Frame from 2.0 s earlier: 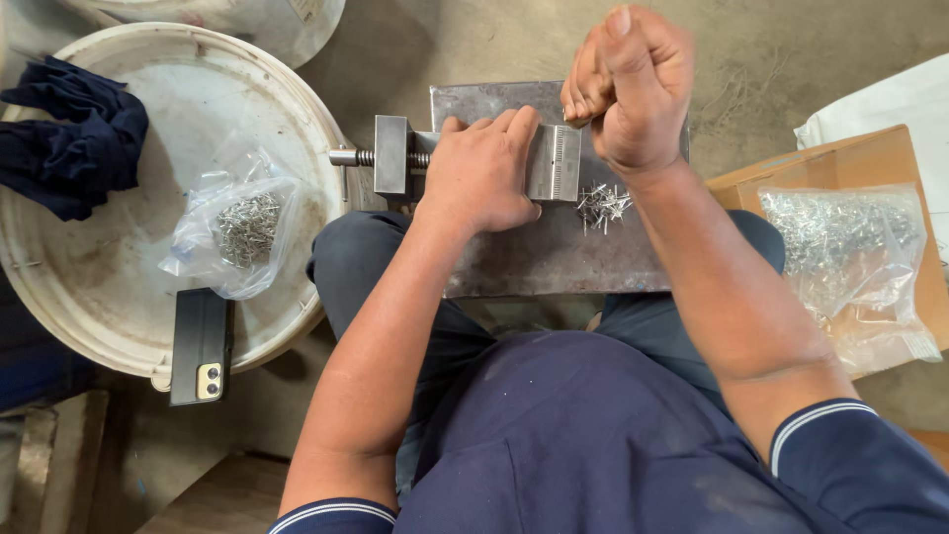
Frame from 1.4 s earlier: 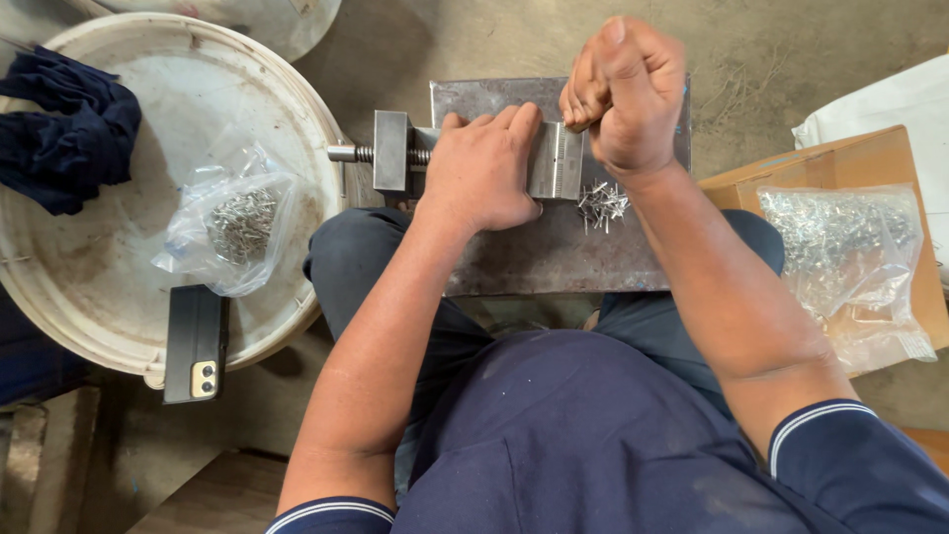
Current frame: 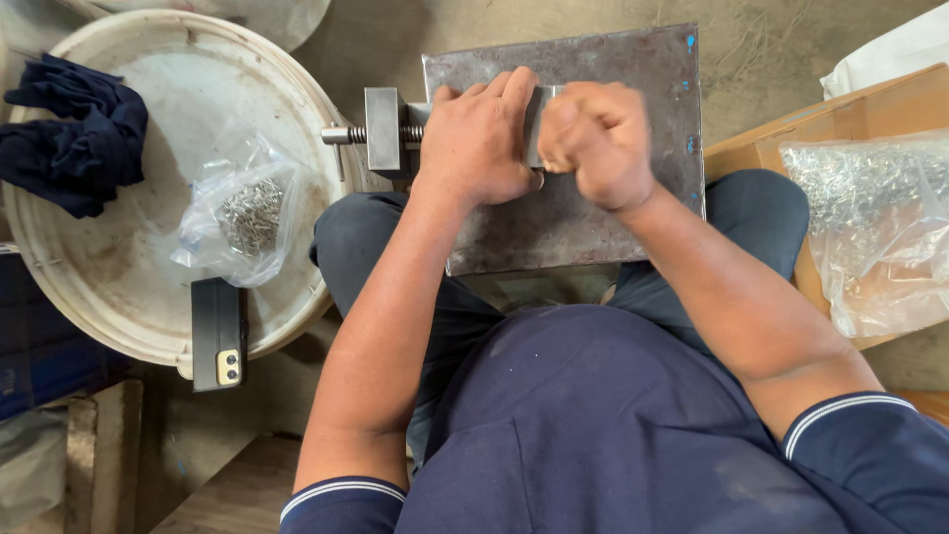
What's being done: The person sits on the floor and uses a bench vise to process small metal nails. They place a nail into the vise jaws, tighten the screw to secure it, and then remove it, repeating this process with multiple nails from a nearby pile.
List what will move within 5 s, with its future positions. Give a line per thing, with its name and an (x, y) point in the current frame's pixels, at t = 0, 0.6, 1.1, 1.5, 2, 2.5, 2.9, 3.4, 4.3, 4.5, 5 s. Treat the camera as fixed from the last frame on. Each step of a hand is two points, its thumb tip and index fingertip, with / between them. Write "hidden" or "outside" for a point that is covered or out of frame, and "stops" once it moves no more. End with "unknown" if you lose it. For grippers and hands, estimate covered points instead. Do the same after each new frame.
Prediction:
small brass hammer with wooden handle: (553, 163) (560, 151) hidden hidden hidden (658, 121) (675, 127) (673, 124) (591, 88) (589, 94) (592, 77)
left hand: (531, 178)/(527, 91) (539, 181)/(527, 97) (577, 194)/(530, 102) (583, 194)/(535, 118) (588, 201)/(529, 124) (592, 175)/(548, 91) (547, 111)/(563, 45) (527, 105)/(544, 35) (494, 91)/(518, 23) stops
right hand: (567, 101)/(578, 147) (575, 90)/(586, 145) (576, 76)/(583, 130) (559, 87)/(579, 131) (583, 49)/(596, 104) (717, 27)/(670, 85) (655, 115)/(645, 126) (639, 137)/(670, 101) (569, 123)/(582, 66) (569, 124)/(579, 69) (569, 108)/(583, 52)

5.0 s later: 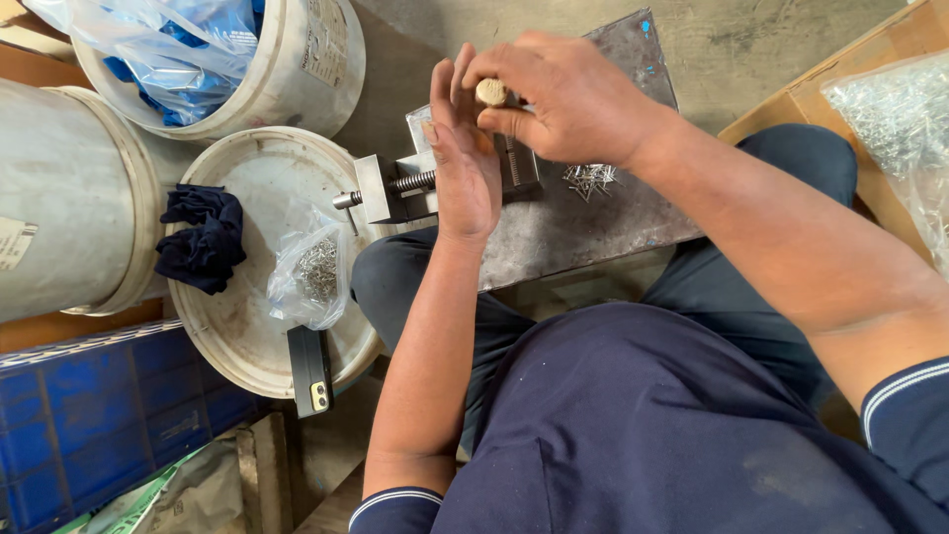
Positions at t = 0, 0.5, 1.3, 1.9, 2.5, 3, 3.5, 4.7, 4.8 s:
small brass hammer with wooden handle: (492, 93) (525, 42) (508, 149) (502, 135) (464, 78) (470, 105) stops
steel vise screw with handle: (346, 200) (346, 200) (346, 200) (346, 200) (346, 200) (338, 188) (350, 188) (342, 186) (331, 185)
left hand: (426, 129)/(446, 57) (433, 136)/(446, 62) (423, 123)/(449, 55) (423, 108)/(443, 48) (300, 174)/(306, 179) (330, 166)/(349, 184) (343, 174)/(358, 187) (334, 184)/(343, 179) (337, 192)/(325, 181)
right hand: (487, 123)/(476, 77) (508, 69)/(513, 28) (496, 175)/(488, 134) (486, 157)/(488, 127) (464, 105)/(463, 75) (462, 180)/(438, 86) (471, 199)/(462, 99) (577, 179)/(598, 112) (574, 181)/(593, 116)

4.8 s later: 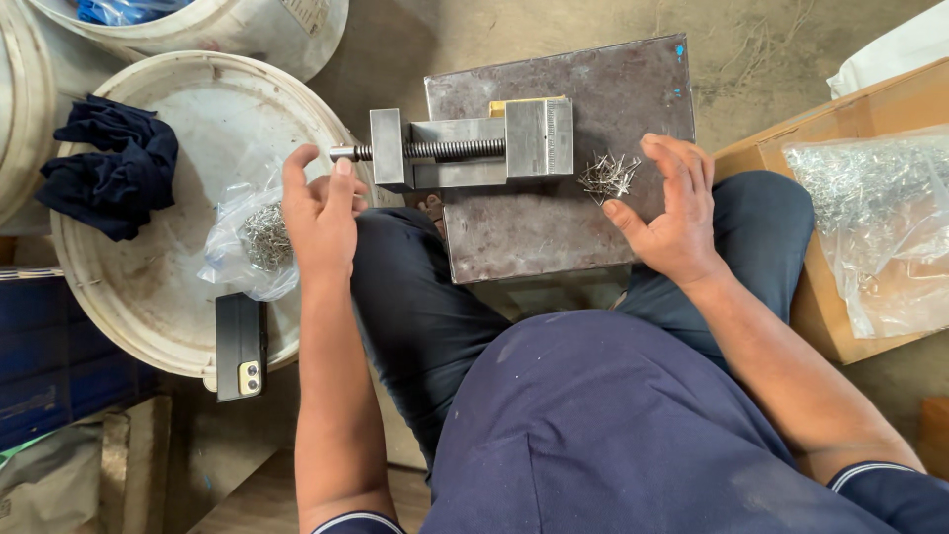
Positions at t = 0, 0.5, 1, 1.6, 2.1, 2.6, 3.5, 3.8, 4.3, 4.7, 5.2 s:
bunch of small metal nails: (550, 136) (550, 136) (550, 136) (539, 126) (536, 189) (537, 199) (541, 207) (516, 235) (271, 225) hidden hidden
left hand: (343, 163)/(323, 146) (340, 137)/(328, 113) (332, 174)/(311, 157) (478, 159)/(564, 175) (473, 157)/(557, 174) (472, 157)/(550, 174) (532, 174)/(546, 183) (490, 207)/(506, 213) (255, 216)/(261, 224) (259, 207)/(263, 215) (341, 210)/(346, 227)
right hand: (607, 204)/(649, 146) (605, 205)/(634, 154) (604, 209)/(635, 155) (526, 197)/(521, 68) (523, 235)/(515, 137) (580, 215)/(599, 136) (619, 196)/(641, 146) (644, 189)/(661, 152) (655, 193)/(666, 159) (644, 186)/(653, 166) (630, 179)/(628, 172)

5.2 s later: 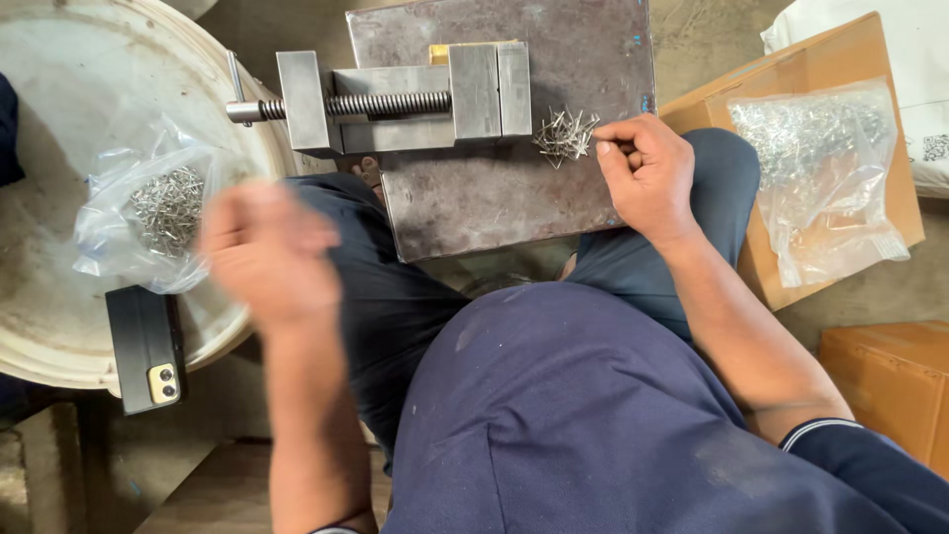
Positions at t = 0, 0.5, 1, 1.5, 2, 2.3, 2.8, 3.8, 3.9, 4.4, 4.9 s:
steel vise screw with handle: (245, 111) (245, 111) (245, 111) (268, 131) (263, 109) (251, 109) (252, 103) (271, 103) (270, 106) (275, 118) (275, 118)
left hand: (265, 184)/(274, 205) (560, 195)/(554, 206) (368, 167)/(375, 171) (231, 91)/(246, 87) (259, 141)/(232, 106) (276, 119)/(244, 83) (270, 120)/(254, 78) (251, 104)/(251, 84) (252, 107)/(250, 86) (451, 216)/(440, 203) (561, 191)/(556, 176)
right hand: (603, 142)/(601, 134) (567, 180)/(582, 123) (570, 166)/(574, 143) (582, 174)/(587, 146) (588, 170)/(595, 144) (587, 172)/(593, 146) (584, 171)/(591, 142) (583, 172)/(591, 143) (583, 174)/(589, 147) (587, 189)/(589, 176) (599, 179)/(602, 168)

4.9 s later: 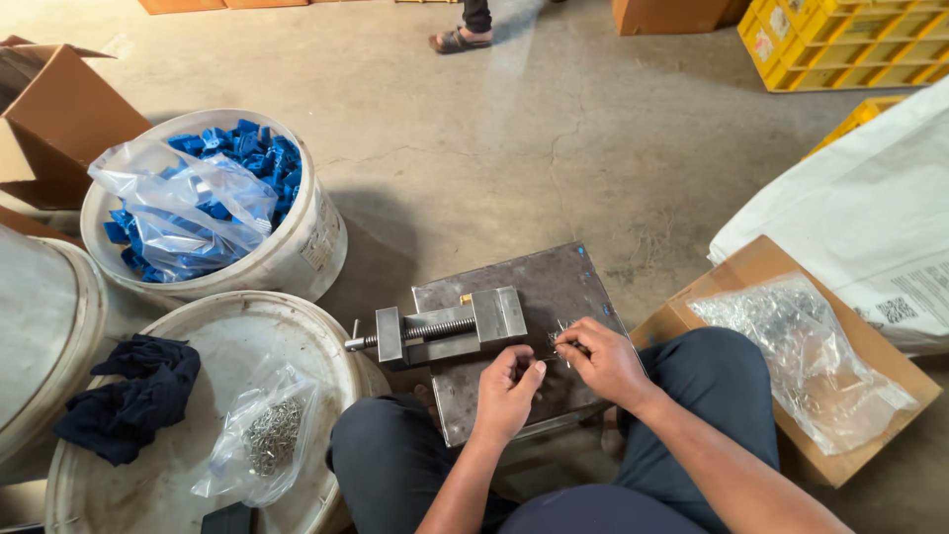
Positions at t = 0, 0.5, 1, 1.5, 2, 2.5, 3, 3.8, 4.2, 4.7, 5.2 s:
steel vise screw with handle: (356, 343) (356, 343) (356, 343) (356, 343) (356, 343) (356, 343) (355, 322) (373, 315) (372, 318) (358, 320) (360, 319)
small metal nail: hidden hidden (545, 332) (548, 330) (530, 311) (494, 283) (499, 283) (507, 281) stops
small metal nail: hidden hidden hidden hidden hidden hidden hidden (565, 335) (561, 346) (560, 346) (558, 358)
left hand: (540, 360)/(537, 351) (544, 357)/(531, 333) (544, 338)/(538, 322) (541, 335)/(542, 336) (539, 333)/(545, 334) (542, 337)/(546, 337) (351, 323)/(336, 320) (358, 300)/(371, 314) (360, 308)/(357, 315) (367, 308)/(356, 310) (369, 308)/(361, 313)
right hand: (560, 346)/(562, 339) (565, 329)/(565, 333) (557, 326)/(555, 328) (561, 331)/(553, 324) (537, 305)/(538, 301) (501, 287)/(498, 282) (512, 297)/(502, 285) (576, 345)/(574, 336) (573, 351)/(570, 344) (569, 351)/(570, 346) (569, 385)/(566, 359)

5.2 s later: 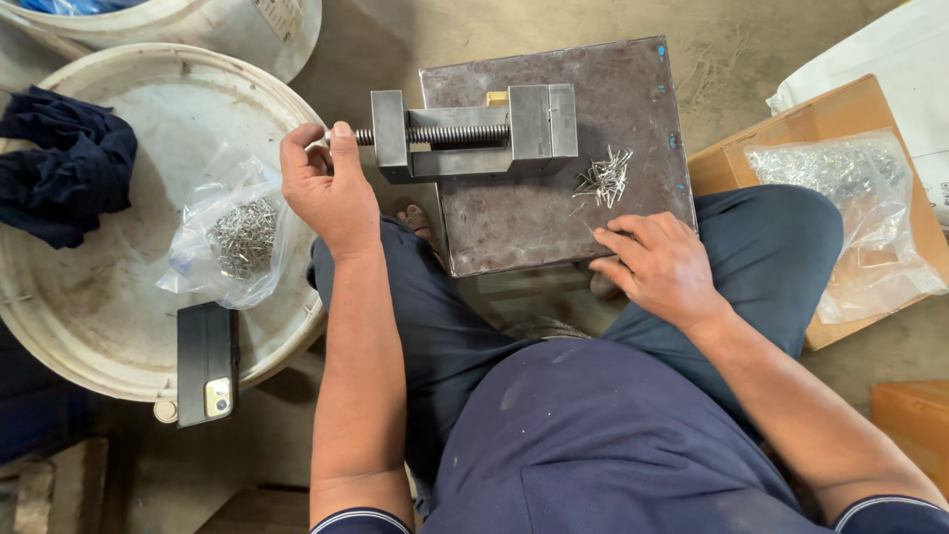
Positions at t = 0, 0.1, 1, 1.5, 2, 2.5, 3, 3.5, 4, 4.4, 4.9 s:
steel vise screw with handle: (328, 139) (329, 138) (344, 143) stops
small metal nail: (593, 231) (594, 240) (557, 103) (558, 123) (558, 123) (558, 123) (558, 123) (558, 123) hidden hidden hidden
small metal nail: hidden hidden hidden hidden (580, 210) (584, 214) (587, 217) (604, 162) (575, 117) (570, 121) (565, 124)
left hand: (340, 125)/(328, 131) (341, 125)/(328, 129) (325, 108)/(333, 118) (324, 106)/(325, 116) (317, 121)/(326, 135) (579, 217)/(565, 224) (587, 230)/(585, 231) (579, 208)/(583, 204) (581, 211)/(585, 201) (574, 209)/(581, 199) (583, 218)/(585, 204)
right hand: (596, 265)/(600, 234) (597, 261)/(598, 242) (571, 98)/(579, 93) (595, 109)/(592, 97) (590, 221)/(594, 210) (590, 214)/(595, 210) (594, 210)/(602, 208) (608, 158)/(613, 158) (577, 111)/(582, 106) (630, 161)/(633, 145) (614, 198)/(621, 193)

